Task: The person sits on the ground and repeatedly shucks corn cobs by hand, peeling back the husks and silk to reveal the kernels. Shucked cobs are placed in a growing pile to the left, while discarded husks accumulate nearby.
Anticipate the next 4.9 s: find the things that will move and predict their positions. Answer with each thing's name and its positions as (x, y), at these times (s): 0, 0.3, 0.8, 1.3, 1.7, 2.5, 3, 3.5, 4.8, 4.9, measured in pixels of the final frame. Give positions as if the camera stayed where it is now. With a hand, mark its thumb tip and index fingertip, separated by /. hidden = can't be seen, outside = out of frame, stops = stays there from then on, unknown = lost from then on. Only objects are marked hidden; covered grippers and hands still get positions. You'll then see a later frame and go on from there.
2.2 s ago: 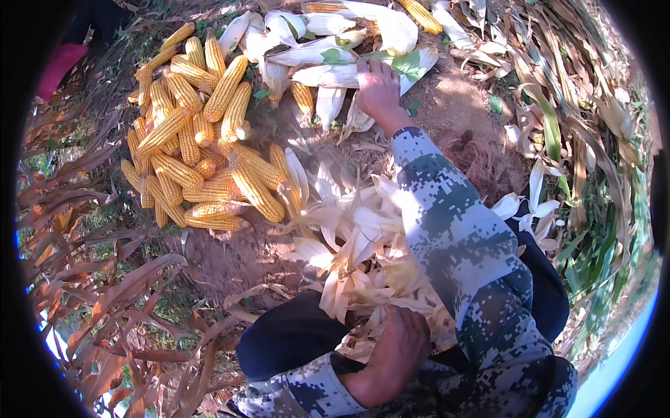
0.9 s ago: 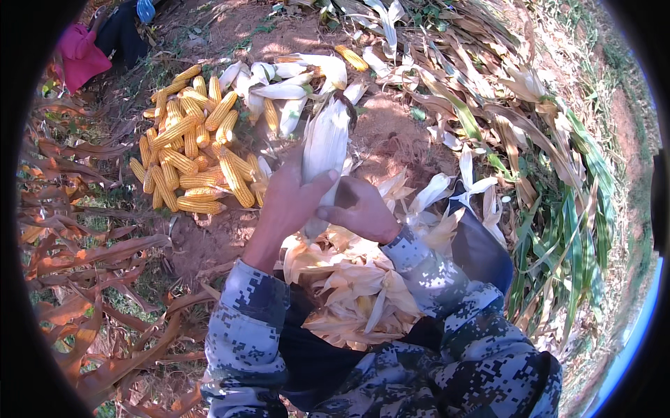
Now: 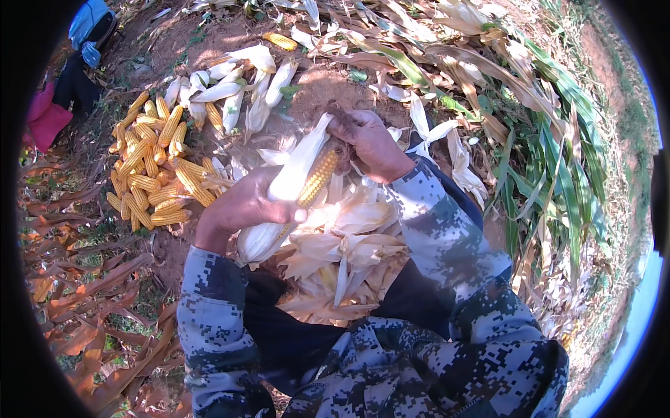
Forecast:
large ear of corn: (296, 186) (296, 191) (291, 139) (275, 139) (196, 160) (179, 151) (244, 141) (247, 165) (300, 175) (282, 180)
bunch of pale corn husks: hidden hidden hidden (297, 199) (279, 207) (270, 184) (314, 223) (324, 252) (363, 306) (370, 331)
left hand: (302, 217)/(303, 180) (289, 241)/(295, 202) (312, 137)/(295, 123) (260, 116)/(284, 120) (169, 122)/(181, 126) (162, 129)/(145, 133) (252, 117)/(235, 115) (248, 136)/(244, 139) (305, 197)/(283, 175) (301, 187)/(281, 162)
right hand: (329, 117)/(321, 137) (325, 137)/(317, 161) (355, 113)/(317, 126) (325, 150)/(297, 172) (308, 188)/(291, 195) (386, 76)/(403, 63) (279, 209)/(285, 163) (286, 230)/(279, 212) (321, 318)/(310, 302) (327, 343)/(317, 330)

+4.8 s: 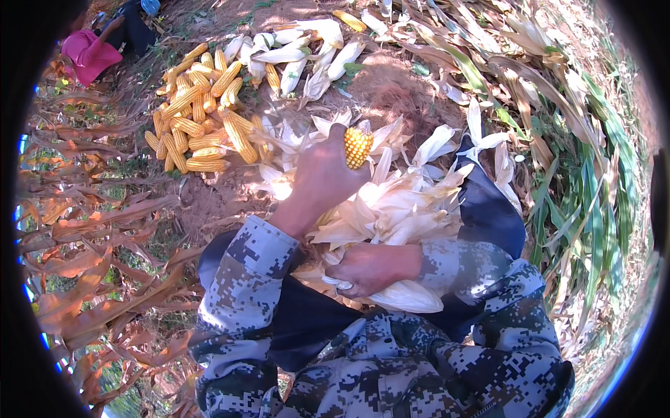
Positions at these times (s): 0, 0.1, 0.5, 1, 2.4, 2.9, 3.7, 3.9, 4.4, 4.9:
large ear of corn: (348, 152) (328, 153) (313, 156) (193, 94) (199, 96) stops
bunch of pale corn husks: (387, 291) (388, 317) (390, 244) (381, 241) hidden hidden hidden hidden hidden hidden
small ear of corn with ragged husk: (317, 83) (317, 83) (317, 83) (317, 83) (317, 83) (317, 83) (317, 83) (316, 83) (317, 91) (326, 108)
left hand: (357, 166)/(340, 140) (355, 155)/(341, 125) (334, 163)/(344, 139) (234, 93)/(224, 68) (360, 234)/(360, 218) (337, 212)/(336, 196) (329, 198)/(329, 184) (325, 196)/(326, 182) (325, 190)/(323, 176) (328, 182)/(328, 169)
right hand: (341, 293)/(334, 274) (341, 320)/(334, 304) (369, 227)/(368, 220) (360, 228)/(358, 214) (315, 146)/(315, 142) (323, 129)/(323, 123) (312, 103)/(331, 87) (302, 101)/(323, 84) (313, 96)/(328, 87) (339, 122)/(326, 116)

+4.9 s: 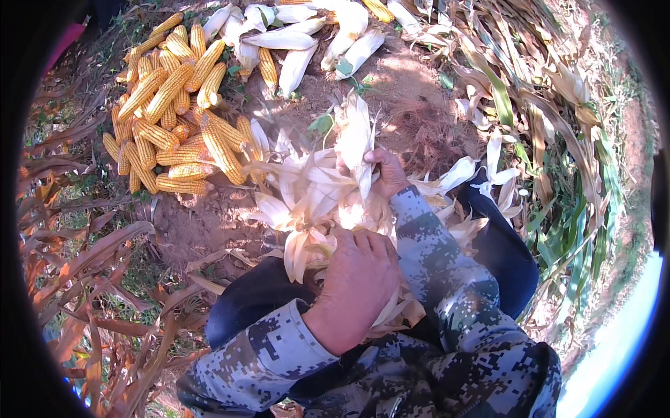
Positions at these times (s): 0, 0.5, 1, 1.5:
small ear of corn with ragged husk: (356, 141) (393, 204) (456, 246) (439, 203)
green leafy vine: (321, 125) (345, 133) (426, 179) (356, 108)
left hand: (372, 265)/(369, 246) (377, 193)/(347, 170) (437, 209)/(427, 187) (390, 131)/(381, 112)
right hand: (368, 158)/(346, 142) (397, 231)/(362, 181) (453, 219)/(426, 195) (485, 177)/(471, 175)

